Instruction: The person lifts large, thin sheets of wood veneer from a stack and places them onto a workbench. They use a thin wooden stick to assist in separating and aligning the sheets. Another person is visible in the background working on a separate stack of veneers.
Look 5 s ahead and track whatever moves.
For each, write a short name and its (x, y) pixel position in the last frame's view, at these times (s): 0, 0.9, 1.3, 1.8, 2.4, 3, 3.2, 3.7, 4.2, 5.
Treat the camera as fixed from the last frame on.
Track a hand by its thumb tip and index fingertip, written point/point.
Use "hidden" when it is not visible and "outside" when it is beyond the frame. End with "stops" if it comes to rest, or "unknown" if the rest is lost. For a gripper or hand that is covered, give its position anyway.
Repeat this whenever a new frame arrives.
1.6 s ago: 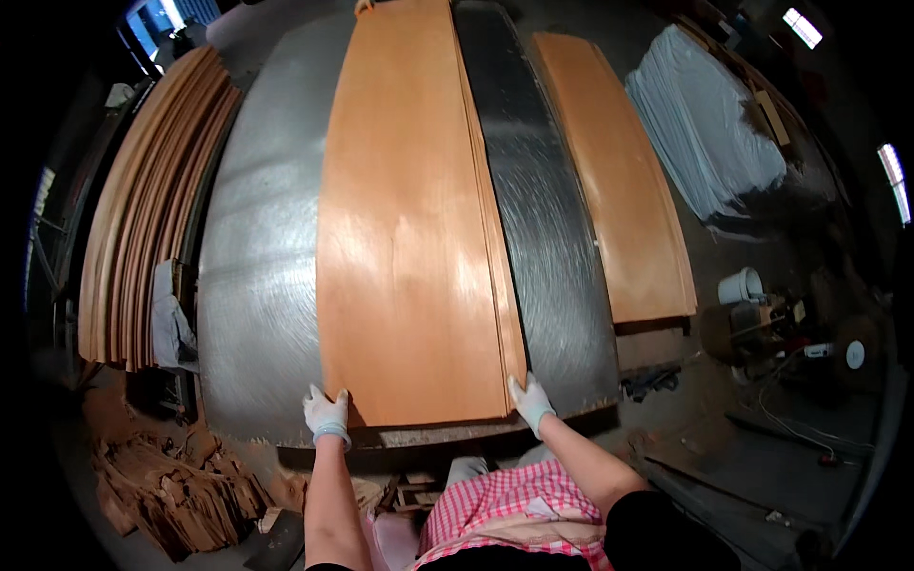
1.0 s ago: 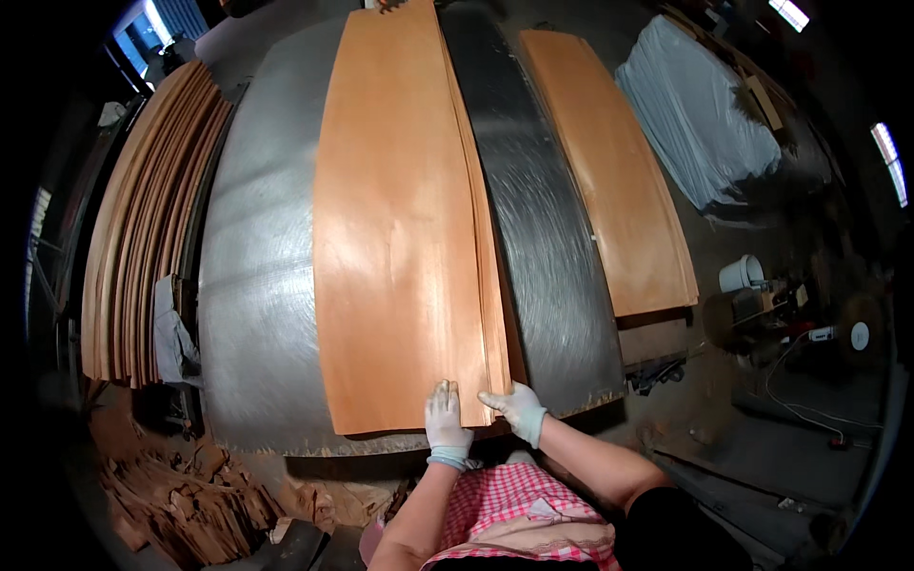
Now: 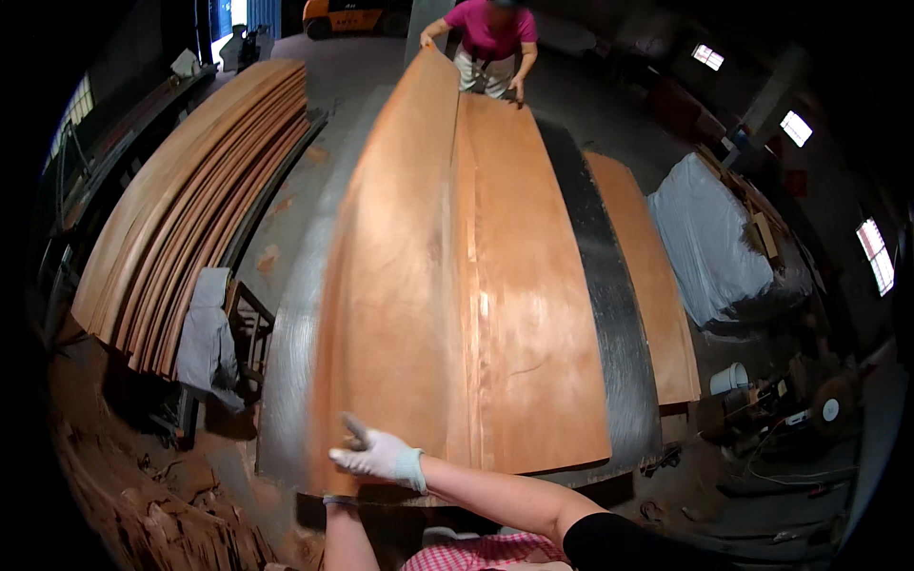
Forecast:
bundle of large wood veneer sheets: (464, 271) (445, 300) (405, 299) (412, 326) (444, 330) (482, 302) (491, 287) (553, 304) (543, 339) (537, 378)
left hand: (314, 444)/(340, 430) (314, 453)/(311, 454) (296, 481)/(295, 476) (298, 481)/(301, 480) (460, 466)/(420, 458) (430, 465)/(423, 460) (358, 457)/(361, 463) (330, 460)/(346, 467) (315, 470)/(328, 473) (457, 478)/(465, 491)
right hand: (334, 446)/(341, 425) (600, 429)/(608, 425) (592, 441)/(597, 430) (592, 438)/(598, 430) (515, 479)/(531, 449) (547, 462)/(544, 456) (582, 460)/(587, 448) (668, 441)/(666, 437) (648, 439)/(636, 439) (673, 404)/(669, 402)

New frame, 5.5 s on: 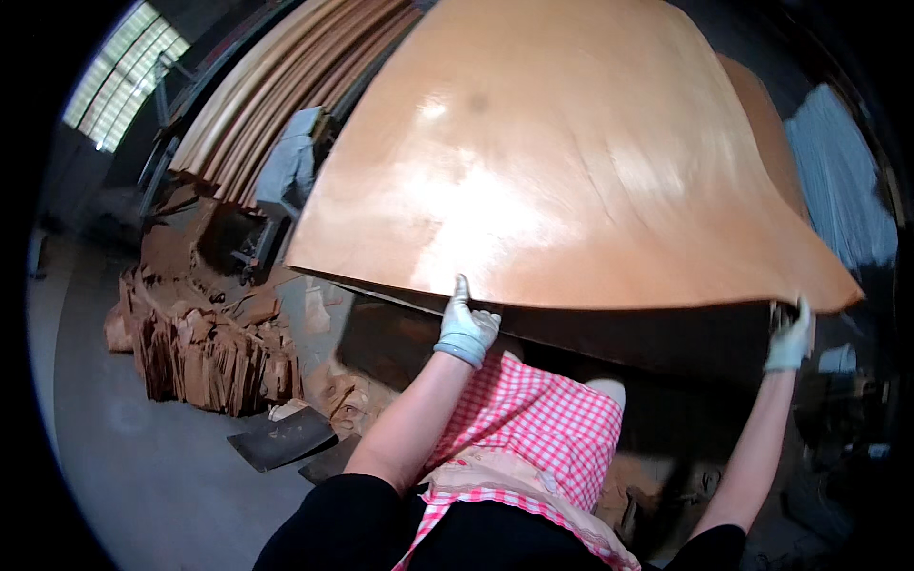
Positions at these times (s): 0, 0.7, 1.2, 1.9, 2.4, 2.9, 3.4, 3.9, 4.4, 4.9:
bundle of large wood veneer sheets: (536, 150) (522, 154) (648, 186) (577, 134) (535, 145) (626, 168) (624, 161) (635, 186) (644, 193) (546, 148)
left hand: (462, 274)/(480, 281) (459, 282)/(466, 286) (436, 263)/(448, 266) (439, 275)/(449, 274) (482, 281)/(478, 288) (448, 266)/(461, 261) (406, 275)/(415, 272) (419, 263)/(431, 267) (443, 270)/(453, 270) (456, 272)/(461, 281)
right hand: (803, 295)/(797, 291) (728, 358)/(720, 360) (720, 349)/(706, 354) (721, 351)/(709, 351) (737, 353)/(725, 358) (729, 338)/(716, 343) (700, 363)/(696, 365) (713, 342)/(694, 348) (719, 355)/(706, 359) (731, 351)/(718, 356)

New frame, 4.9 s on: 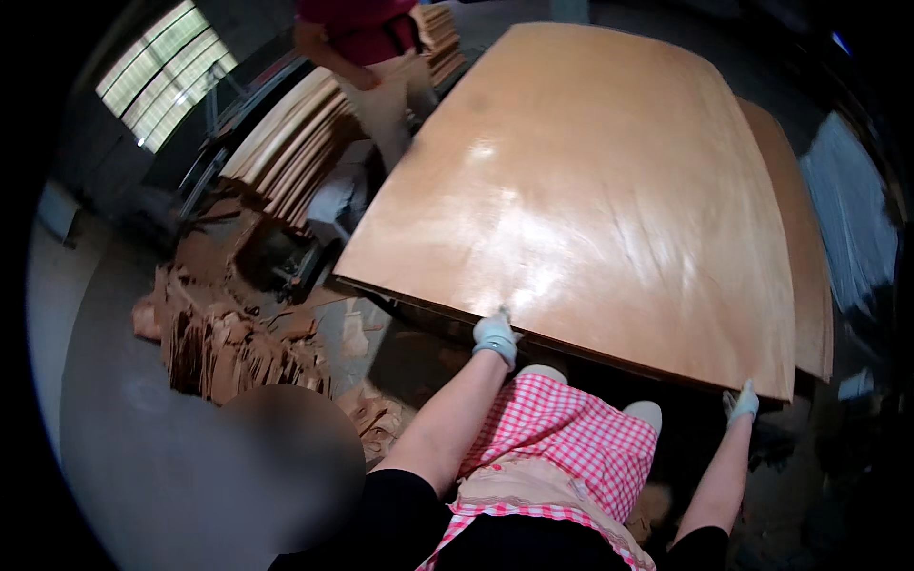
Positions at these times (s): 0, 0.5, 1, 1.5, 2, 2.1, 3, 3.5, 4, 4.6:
bundle of large wood veneer sheets: (586, 193) (579, 187) (587, 187) (660, 199) (678, 200) stops
left hand: (502, 303)/(504, 313) (515, 308)/(512, 318) (445, 344)/(453, 344) (660, 349)/(654, 308) (694, 332)/(694, 317) (695, 328)/(695, 313) (695, 316)/(694, 301) (690, 312)/(689, 299) (690, 315)/(688, 304) (690, 309)/(690, 293)
right hand: (751, 377)/(739, 384) (760, 375)/(746, 384) (766, 384)/(755, 380) (767, 353)/(754, 344) (729, 319)/(740, 320) (722, 311)/(745, 311) (721, 302)/(743, 301) (728, 314)/(754, 302) (715, 309)/(735, 311) (719, 317)/(738, 302)

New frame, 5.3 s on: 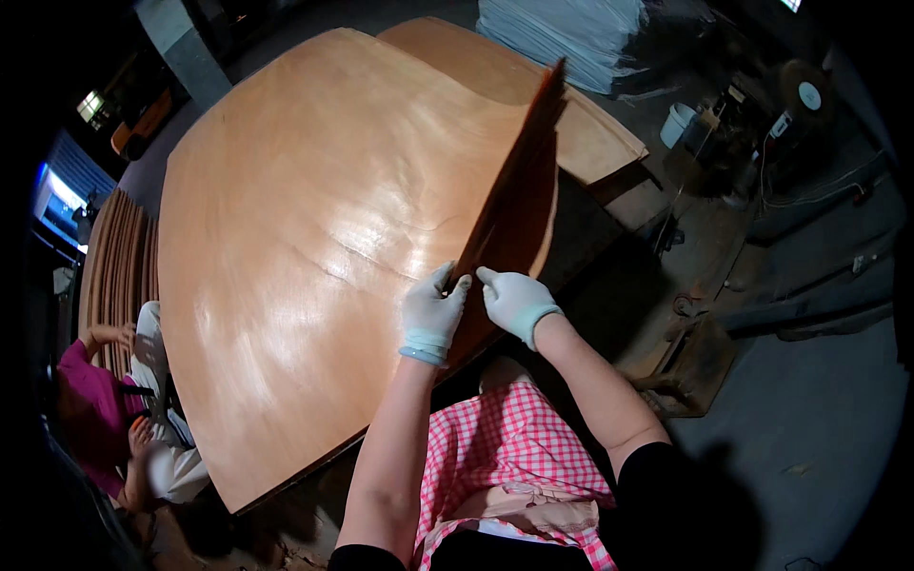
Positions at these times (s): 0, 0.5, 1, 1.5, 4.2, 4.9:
bundle of large wood veneer sheets: (336, 221) (282, 258) (225, 283) (251, 233) (476, 88) (303, 186)
long thin brown tape strip: hidden hidden hidden hidden (660, 233) (680, 205)
left hand: (467, 279)/(454, 265) (462, 427)/(458, 408) (368, 420)/(376, 412) (346, 354)/(306, 333) (546, 238)/(520, 216) (672, 201)/(666, 215)
right hand: (492, 291)/(483, 273) (470, 261)/(449, 248) (451, 138)/(442, 140) (406, 113)/(395, 122) (645, 259)/(645, 260) (638, 259)/(625, 263)

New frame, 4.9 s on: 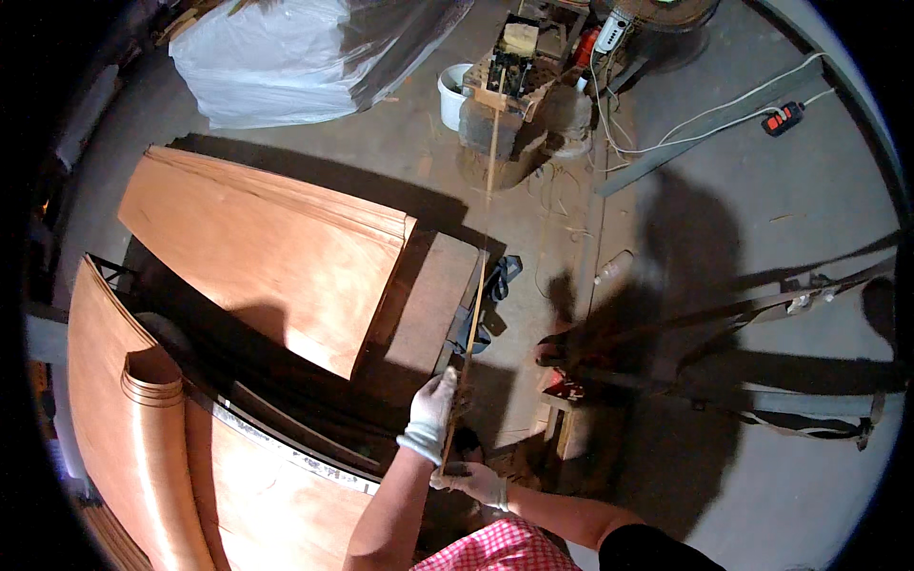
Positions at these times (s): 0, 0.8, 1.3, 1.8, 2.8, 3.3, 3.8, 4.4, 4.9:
long thin brown tape strip: (471, 335) (461, 338) (482, 297) (473, 435) outside outside outside outside outside
left hand: (451, 370)/(456, 376) (435, 431)/(447, 441) (434, 455)/(443, 459) (417, 554)/(425, 569) outside outside outside outside outside
right hand: (441, 479)/(432, 477) (490, 242)/(468, 244) (489, 265)/(479, 265) (490, 401)/(485, 395) outside outside outside outside outside

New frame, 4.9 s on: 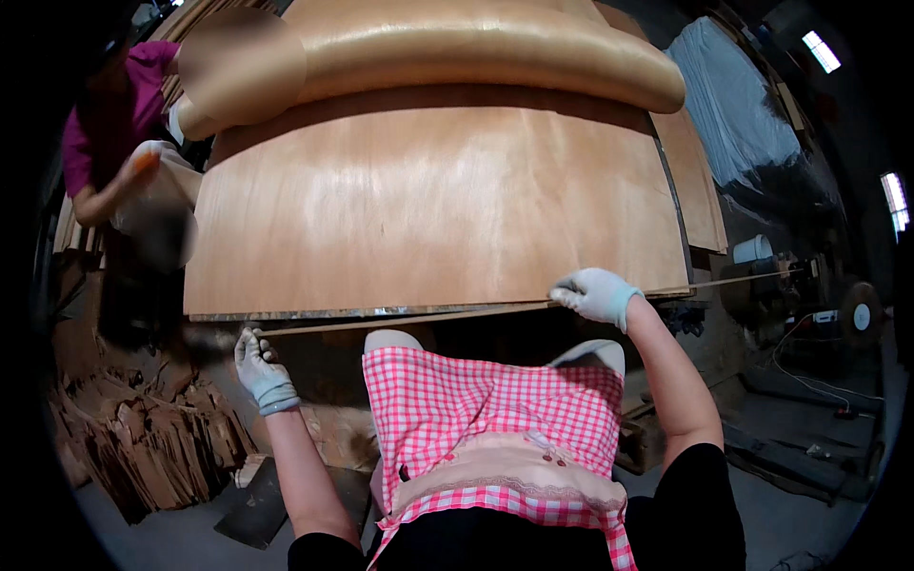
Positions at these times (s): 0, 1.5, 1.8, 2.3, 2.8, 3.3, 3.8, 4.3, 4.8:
long thin brown tape strip: (457, 314) (340, 321) (339, 320) (342, 319) (377, 316) (469, 312) (515, 302) (527, 301) (542, 298)
left hand: (247, 335)/(244, 333) (192, 307)/(191, 312) (194, 309)/(190, 314) (190, 308)/(168, 320) (184, 312)/(162, 326) (278, 278)/(255, 267) (507, 295)/(488, 252) (514, 288)/(495, 245) (533, 286)/(520, 250)
right hand: (557, 296)/(560, 293) (598, 304)/(603, 309) (594, 304)/(600, 309) (587, 304)/(596, 306) (564, 301)/(579, 303) (549, 303)/(563, 301) (570, 299)/(571, 298) (598, 297)/(607, 295) (610, 306)/(614, 307)

